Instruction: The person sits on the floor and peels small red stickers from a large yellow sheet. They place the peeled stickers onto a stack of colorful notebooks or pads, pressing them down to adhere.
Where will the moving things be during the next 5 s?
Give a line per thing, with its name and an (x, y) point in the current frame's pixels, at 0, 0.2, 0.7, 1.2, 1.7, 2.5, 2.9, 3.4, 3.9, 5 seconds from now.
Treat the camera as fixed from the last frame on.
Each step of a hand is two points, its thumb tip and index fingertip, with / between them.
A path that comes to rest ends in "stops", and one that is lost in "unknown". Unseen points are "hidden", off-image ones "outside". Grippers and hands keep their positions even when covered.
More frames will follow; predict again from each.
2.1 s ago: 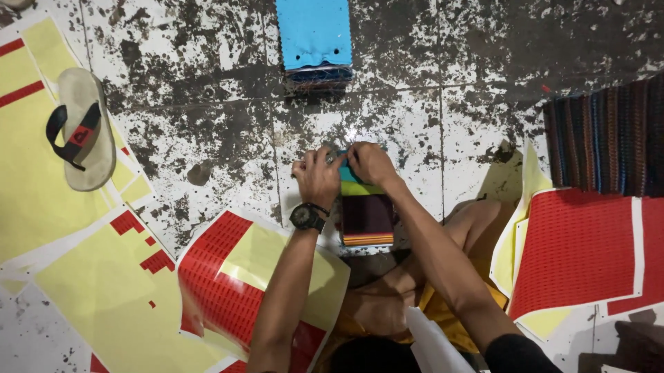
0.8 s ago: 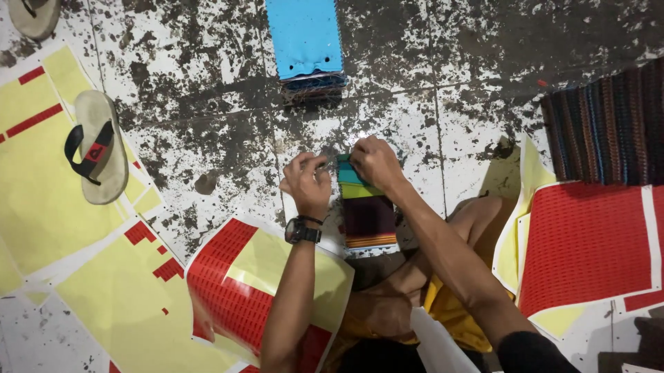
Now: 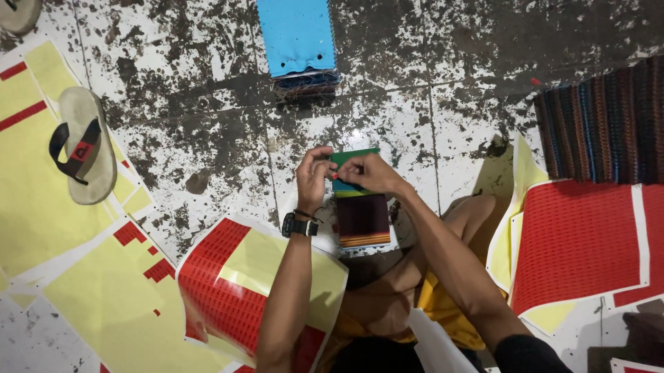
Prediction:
multicolored fabric swatch book: (361, 199) (361, 199) (361, 199) (361, 200) (357, 201) (356, 204) (357, 201) (361, 199) (351, 213) (353, 210)
curled yellow sheet of red stickers: (259, 296) (259, 296) (259, 296) (259, 296) (259, 296) (259, 296) (259, 296) (259, 296) (259, 296) (273, 297)
small red sticker: (336, 171) (338, 172) (341, 161) (342, 157) hidden hidden hidden hidden hidden hidden
left hand: (325, 162)/(331, 146) (326, 168)/(327, 148) (342, 165)/(341, 163) (329, 168)/(335, 162) (332, 166)/(338, 160) (320, 169)/(320, 165) (319, 173)/(322, 170) (319, 180)/(322, 176) (314, 198)/(316, 191) (266, 326)/(248, 308)
right hand: (339, 181)/(339, 177) (346, 176)/(342, 175) (348, 163)/(347, 163) (347, 161)/(347, 163) (347, 159)/(347, 142) (350, 161)/(352, 158) (358, 190)/(355, 179) (360, 188)/(354, 180) (329, 203)/(349, 202) (278, 305)/(282, 284)

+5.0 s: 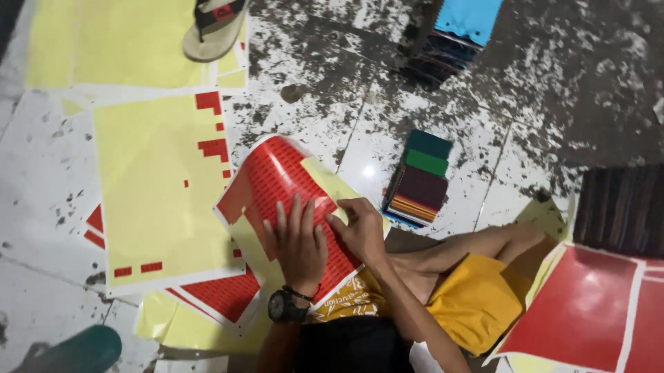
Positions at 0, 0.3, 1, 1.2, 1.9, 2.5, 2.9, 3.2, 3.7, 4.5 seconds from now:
left hand: (317, 224)/(312, 199) (325, 219)/(322, 207) (313, 213)/(315, 202) (313, 217)/(305, 196) (298, 207)/(289, 189) (303, 207)/(281, 186) (300, 200)/(279, 182) (304, 202)/(288, 183) (299, 202)/(288, 183) (292, 197)/(277, 182)
right hand: (327, 218)/(339, 202) (328, 216)/(335, 207) (323, 209)/(329, 202) (323, 216)/(325, 206) (314, 204)/(317, 203) (315, 213)/(312, 200) (307, 208)/(321, 192) (312, 205)/(324, 192) (313, 206)/(323, 197) (312, 203)/(320, 192)

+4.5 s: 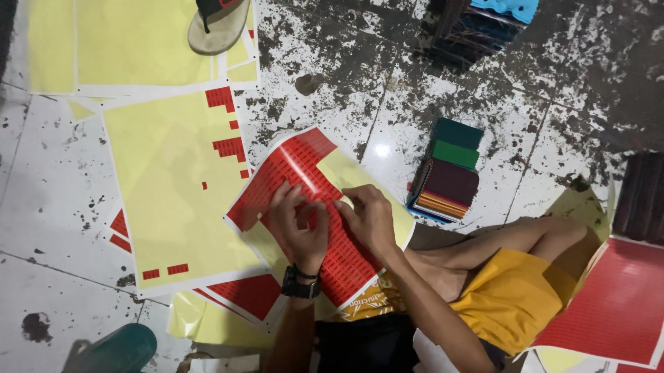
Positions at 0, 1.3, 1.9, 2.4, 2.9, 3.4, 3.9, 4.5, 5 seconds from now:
multicolored fabric swatch book: (448, 171) (448, 171) (448, 171) (448, 171) (448, 171) (448, 171) (444, 173) (442, 178) (437, 179)
small red sticker: hidden hidden hidden (419, 197) (458, 178) (444, 127) stops
left hand: (317, 202)/(302, 188) (279, 207)/(270, 190) (289, 199)/(282, 183) (403, 189)/(416, 196) (447, 174)/(452, 180) (429, 127)/(440, 124) (446, 121)/(447, 123) (425, 131)/(432, 124) (417, 133)/(427, 126)
right hand: (337, 204)/(344, 192) (330, 196)/(338, 194) (343, 206)/(344, 191) (426, 203)/(423, 196) (465, 188)/(464, 185) (450, 132)/(448, 133) (442, 140)/(446, 135) (454, 129)/(452, 132) (445, 136)/(452, 130)

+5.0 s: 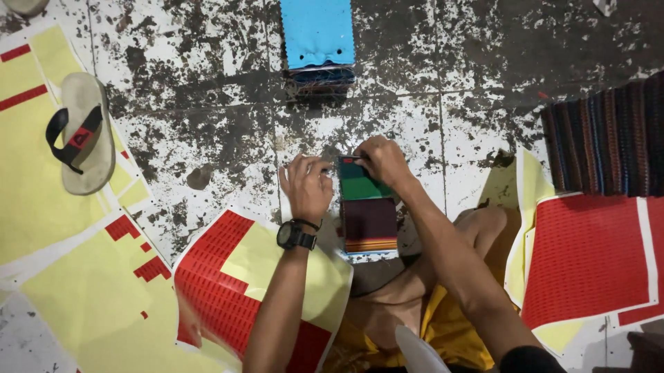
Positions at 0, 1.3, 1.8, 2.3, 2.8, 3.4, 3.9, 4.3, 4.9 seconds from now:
left hand: (321, 179)/(329, 168) (333, 181)/(345, 158) (333, 169)/(341, 166) (342, 169)/(344, 162) (326, 171)/(331, 152) (336, 170)/(345, 148) (334, 168)/(342, 165) (333, 173)/(342, 162) (334, 169)/(339, 146)
right hand: (357, 162)/(360, 154) (354, 174)/(352, 172) (353, 162)/(353, 164) (360, 162)/(358, 154) (360, 168)/(362, 166) (352, 171)/(349, 171) (349, 162)/(351, 165) (359, 160)/(361, 160) (356, 179)/(353, 176)

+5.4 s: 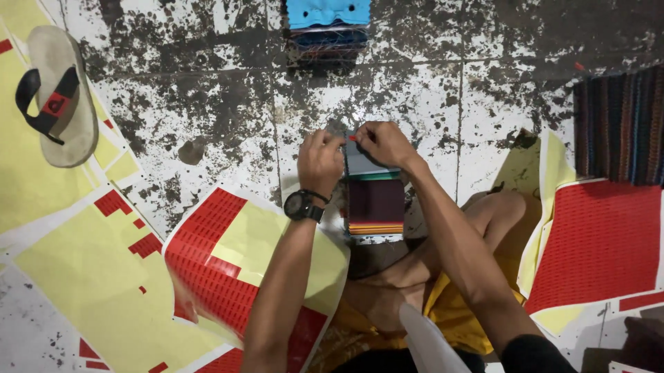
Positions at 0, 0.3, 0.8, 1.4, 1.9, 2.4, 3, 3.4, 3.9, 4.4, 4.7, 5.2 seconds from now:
small red sticker: hidden hidden hidden (357, 153) (355, 134) (356, 134) hidden hidden hidden hidden hidden hidden
small red sticker: hidden hidden hidden hidden hidden hidden (360, 162) (356, 135) (356, 135) hidden hidden hidden
left hand: (331, 148)/(341, 144) (345, 139)/(349, 143) (333, 138)/(340, 130) (336, 125)/(338, 121) (339, 151)/(349, 144) (346, 152)/(355, 138) (346, 122)/(348, 119) (332, 140)/(338, 129) (343, 140)/(354, 140) (340, 139)/(348, 126) (355, 151)/(364, 148) (367, 158)/(365, 160)
right hand: (359, 142)/(359, 142) (362, 141)/(361, 136) (366, 142)/(371, 142) (366, 156)/(361, 155) (362, 139)/(357, 138) (368, 137)/(368, 135) (361, 164)/(358, 160) (360, 138)/(359, 137) (369, 139)/(369, 126) (374, 149)/(376, 144) (372, 170)/(373, 165) (372, 173)/(381, 176)

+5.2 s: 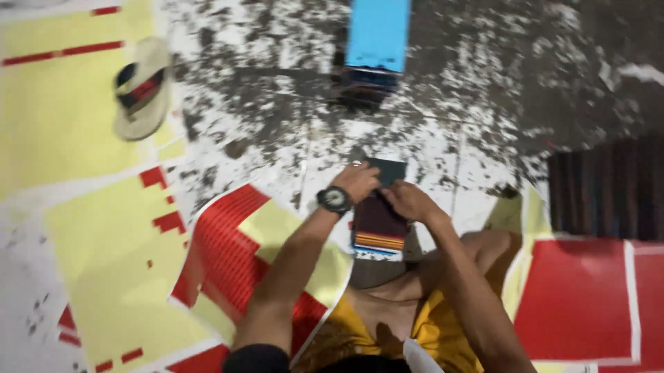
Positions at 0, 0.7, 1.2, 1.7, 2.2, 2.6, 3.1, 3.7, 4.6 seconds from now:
left hand: (378, 183)/(375, 186) (232, 256)/(228, 245) (238, 260)/(238, 253) (244, 265)/(246, 259) (248, 261)/(251, 257) (250, 258)/(247, 262) (240, 261)/(241, 263) (239, 261)/(239, 262) (232, 256)/(219, 249)
right hand: (383, 191)/(388, 198) (264, 243)/(262, 233) (250, 258)/(265, 246) (253, 259)/(264, 253) (267, 273)/(254, 250) (258, 263)/(266, 235) (253, 260)/(265, 241) (258, 252)/(262, 249) (255, 250)/(266, 239)

